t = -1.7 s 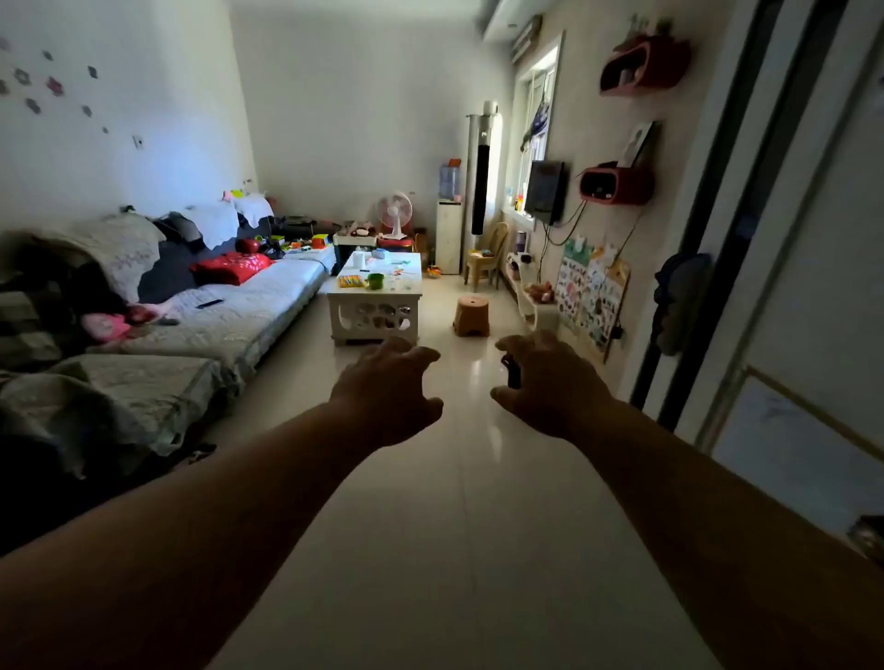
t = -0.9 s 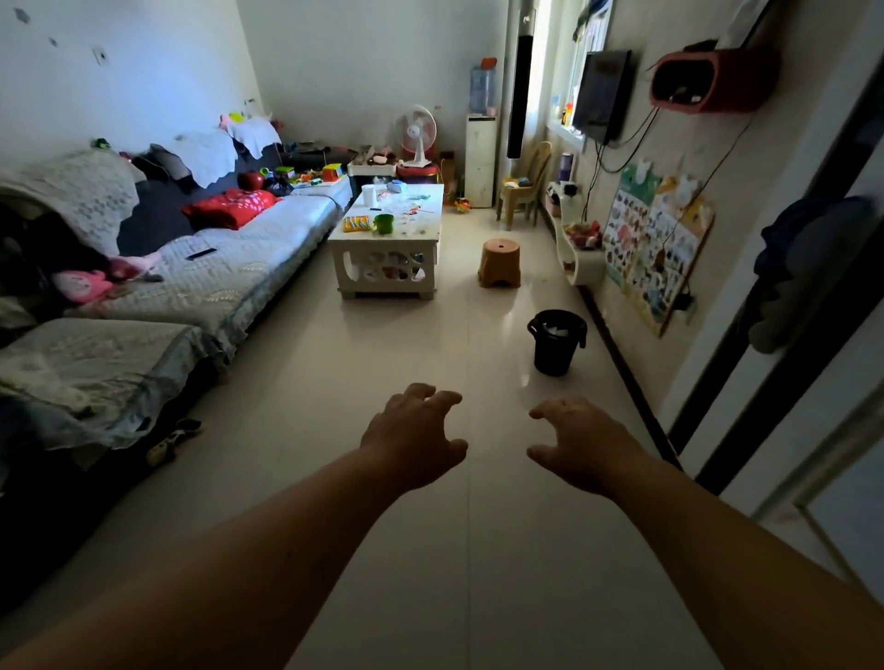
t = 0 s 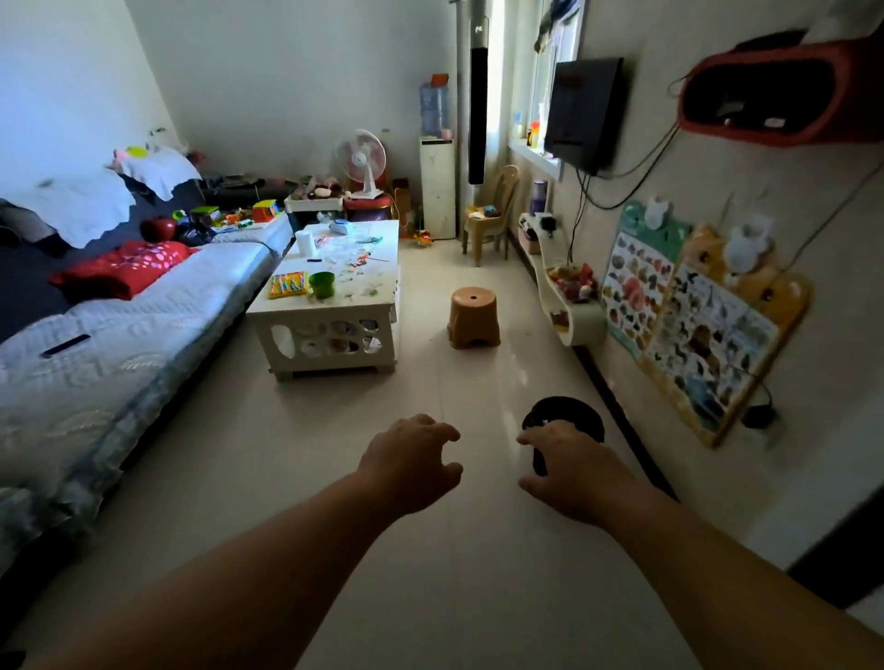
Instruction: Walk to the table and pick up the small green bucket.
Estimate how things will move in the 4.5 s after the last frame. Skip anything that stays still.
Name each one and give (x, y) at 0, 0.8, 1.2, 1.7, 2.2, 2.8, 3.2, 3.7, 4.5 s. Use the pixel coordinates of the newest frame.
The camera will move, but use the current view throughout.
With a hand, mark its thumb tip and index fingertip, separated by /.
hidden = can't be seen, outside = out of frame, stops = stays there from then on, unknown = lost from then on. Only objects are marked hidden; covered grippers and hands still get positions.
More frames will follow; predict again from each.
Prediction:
left hand: (464, 465)/(461, 429) (423, 255)/(422, 246) (426, 225)/(425, 220) (422, 199)/(418, 197) (388, 190)/(385, 189) (349, 197)/(341, 201) (350, 209)/(340, 213) (348, 233)/(337, 236) (367, 253)/(356, 251)
right hand: (517, 476)/(516, 431) (444, 256)/(446, 245) (442, 226)/(444, 219) (435, 199)/(432, 193) (399, 187)/(395, 185) (354, 193)/(346, 194) (349, 205)/(339, 208) (348, 235)/(337, 235) (367, 253)/(356, 249)

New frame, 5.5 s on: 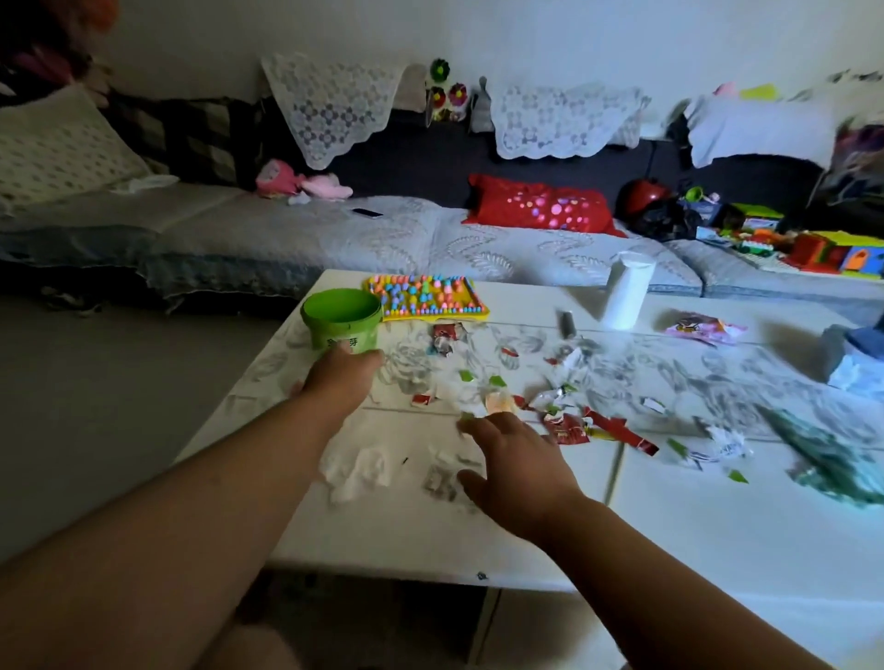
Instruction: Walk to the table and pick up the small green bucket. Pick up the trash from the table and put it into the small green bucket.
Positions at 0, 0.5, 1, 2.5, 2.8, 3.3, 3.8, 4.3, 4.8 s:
small green bucket: (341, 319) (342, 314) (354, 298) (361, 348) (366, 339) (381, 365) (370, 366) (381, 367) (388, 365)
clear printed plastic wrapper: (443, 482) (443, 482) (443, 482) (443, 482) (433, 468) (385, 331) (369, 340) (373, 356) (377, 373)
left hand: (386, 351)/(369, 360) (345, 324)/(340, 327) (346, 322)/(349, 316) (352, 367)/(360, 365) (359, 360)/(352, 350) (368, 387)/(338, 343) (362, 388)/(333, 345) (382, 395)/(352, 343) (375, 389)/(350, 342)
right hand: (457, 470)/(457, 415) (462, 416)/(461, 382) (469, 423)/(469, 389) (435, 480)/(455, 457) (438, 465)/(449, 464) (405, 334)/(415, 338) (375, 359)/(396, 344) (388, 366)/(393, 369) (452, 377)/(459, 361)

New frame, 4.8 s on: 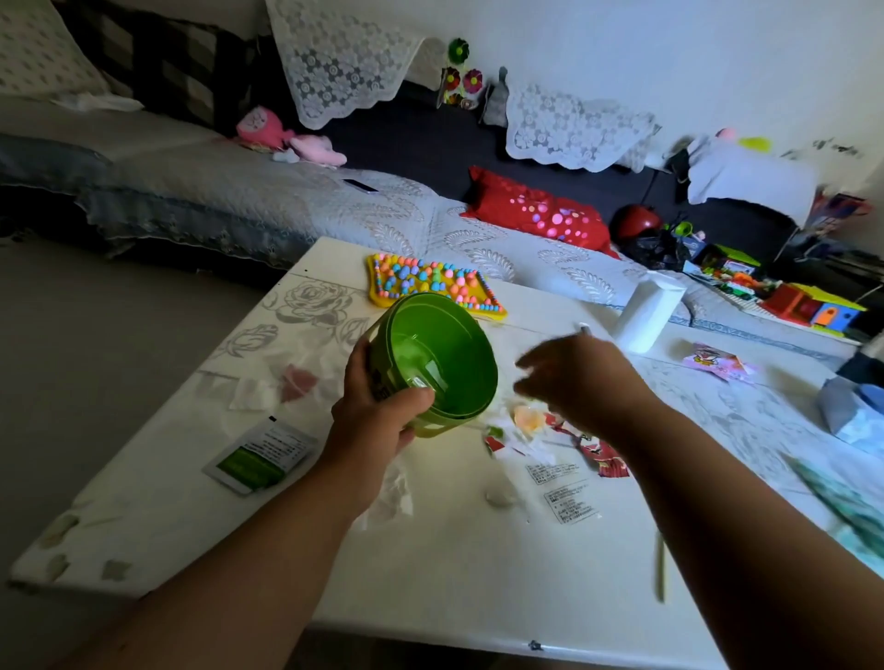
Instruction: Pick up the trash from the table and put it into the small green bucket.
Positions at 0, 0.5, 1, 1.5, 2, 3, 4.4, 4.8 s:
small green bucket: (431, 363) (437, 371) (435, 370) (415, 363) (228, 284) (195, 308) (209, 323) (204, 318)
clear plastic packet with black text: (561, 490) (569, 514) (458, 338) hidden hidden hidden hidden hidden
green and white sachet: (261, 457) (261, 457) (261, 457) (261, 457) (261, 457) (314, 353) (225, 345) (221, 338)
left hand: (426, 394)/(379, 326) (428, 399)/(382, 333) (435, 401)/(382, 331) (423, 401)/(367, 326) (238, 315)/(142, 276) (205, 347)/(106, 281) (209, 337)/(119, 309) (206, 341)/(123, 306)
right hand: (511, 389)/(513, 369) (540, 498)/(589, 515) (509, 340)/(520, 306) (431, 378)/(433, 376) (329, 377)/(349, 372) (346, 345)/(337, 362) (318, 324)/(333, 346) (351, 396)/(355, 403)

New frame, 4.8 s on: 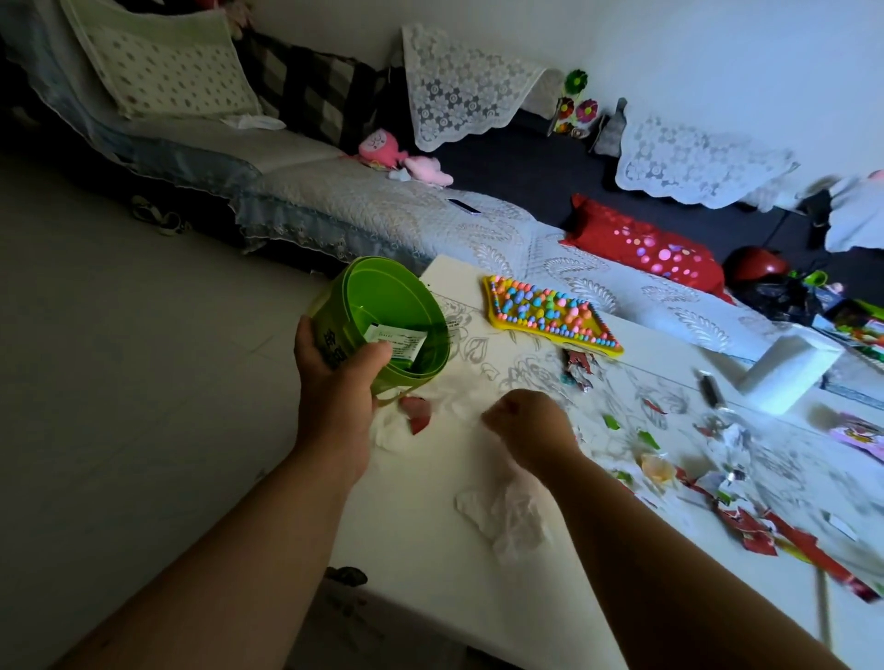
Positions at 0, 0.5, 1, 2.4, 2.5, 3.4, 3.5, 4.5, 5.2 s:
small green bucket: (381, 325) (402, 326) (412, 327) (331, 323) (336, 324) (314, 323) (313, 324) (413, 331) (414, 342)
translucent plastic film: (467, 397) (449, 317) (407, 307) (314, 302) (321, 302) (289, 299) (286, 299) (405, 309) (393, 324)
red and white wrapper scrap: (413, 413) (413, 413) (413, 413) (455, 403) (466, 378) (333, 332) (331, 331) hidden (428, 334)
crumpled white tissue: (504, 518) (504, 518) (504, 518) (504, 518) (504, 518) (504, 518) (504, 518) (504, 518) (484, 500)
left hand: (384, 345)/(318, 306) (424, 355)/(344, 293) (409, 357)/(357, 305) (333, 342)/(266, 315) (338, 343)/(272, 314) (312, 331)/(260, 321) (307, 332)/(252, 324) (428, 351)/(362, 312) (405, 352)/(360, 336)
right hand: (485, 414)/(488, 421) (485, 311)/(480, 305) (413, 332)/(399, 342) (433, 415)/(433, 407) (442, 374)/(446, 368) (374, 433)/(383, 372) (339, 427)/(357, 377) (426, 341)/(429, 348) (465, 514)/(465, 474)

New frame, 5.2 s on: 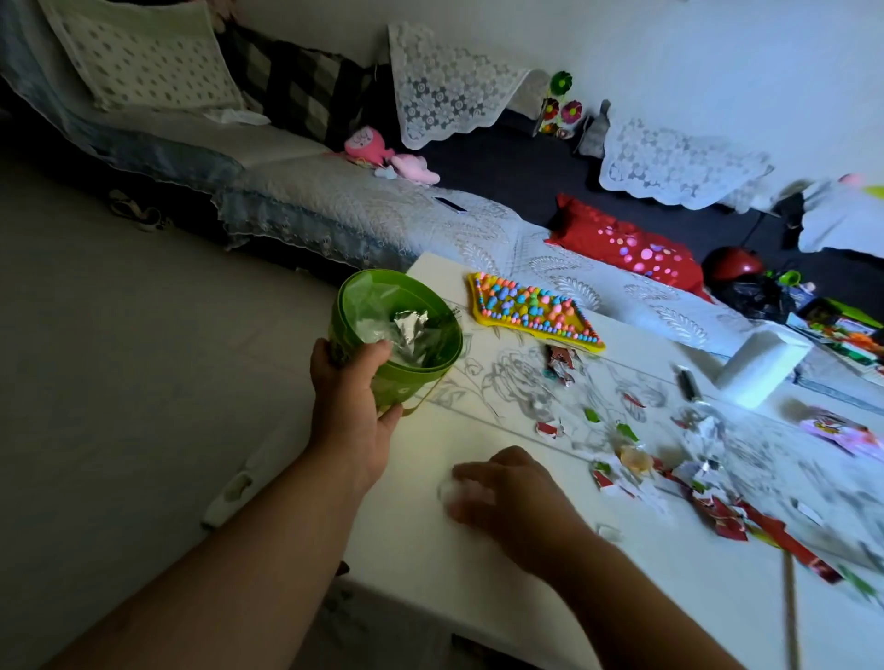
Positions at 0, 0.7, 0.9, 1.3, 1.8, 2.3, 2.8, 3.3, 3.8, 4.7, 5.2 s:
small green bucket: (396, 336) (450, 358) (463, 360) (490, 358) (522, 369) (526, 366) (522, 369) (539, 378) (525, 370) (499, 348) (486, 347)
crumpled white tissue: (467, 493) (453, 359) (467, 356) (492, 352) (525, 363) (527, 361) (521, 364) (537, 371) (519, 359) (486, 338) (472, 335)
yellowish jelly cup with paper scraps: (635, 460) (635, 460) (635, 460) (635, 460) (635, 460) (627, 469) (650, 455) (580, 333) (548, 345) (514, 347) (502, 346)
clear wrapper with teal logo: hidden hidden hidden hidden hidden hidden hidden hidden hidden (565, 382) (544, 386)
left hand: (387, 345)/(342, 330) (449, 370)/(411, 333) (457, 369)/(422, 334) (479, 361)/(454, 348) (516, 370)/(495, 357) (517, 368)/(485, 351) (515, 372)/(487, 354) (534, 380)/(486, 352) (529, 375)/(480, 351) (502, 352)/(452, 338) (488, 349)/(440, 337)
right hand: (446, 504)/(447, 466) (462, 329)/(451, 322) (464, 355)/(442, 352) (603, 428)/(591, 412) (608, 510)/(625, 524) (581, 472)/(590, 439) (635, 448)/(625, 440) (562, 324)/(564, 331) (557, 313)/(542, 307) (600, 353)/(579, 342) (533, 419)/(558, 417)

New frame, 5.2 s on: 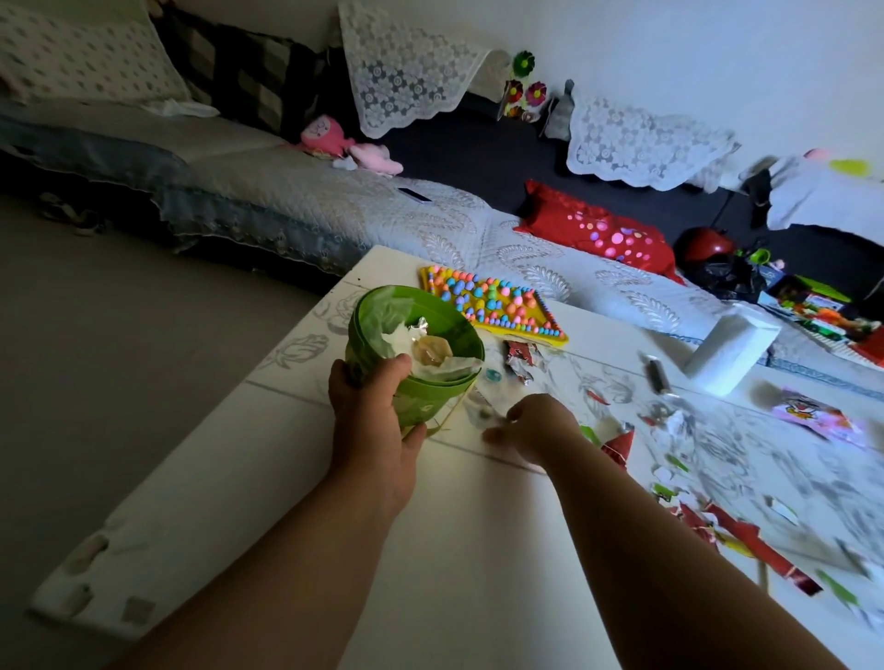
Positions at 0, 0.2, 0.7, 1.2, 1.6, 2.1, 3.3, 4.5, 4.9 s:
small green bucket: (414, 354) (407, 351) (413, 359) (414, 362) (404, 353) (408, 356) (365, 345) (353, 346) (355, 346)
yellowish jelly cup with paper scraps: (432, 352) (424, 350) (431, 360) (433, 361) (424, 351) (424, 352) (372, 340) (356, 337) (358, 337)
clear wrapper with teal logo: (493, 391) (491, 398) (491, 418) (473, 265) (405, 352) (419, 356) (363, 348) (351, 347) (351, 346)
small green paper scrap: (537, 425) (537, 425) (537, 425) (537, 425) (537, 425) (537, 425) hidden hidden (476, 417)
left hand: (410, 359)/(365, 343) (401, 357)/(359, 341) (404, 365)/(361, 350) (412, 366)/(363, 350) (401, 364)/(351, 340) (400, 363)/(354, 344) (361, 353)/(312, 338) (345, 346)/(301, 340) (344, 347)/(302, 342)
right hand: (482, 429)/(512, 423) (497, 430)/(511, 427) (530, 434)/(531, 419) (501, 244)/(493, 228) (476, 361)/(457, 343) (483, 318)/(475, 322) (448, 455)/(462, 437) (469, 399)/(460, 398) (458, 410)/(461, 410)

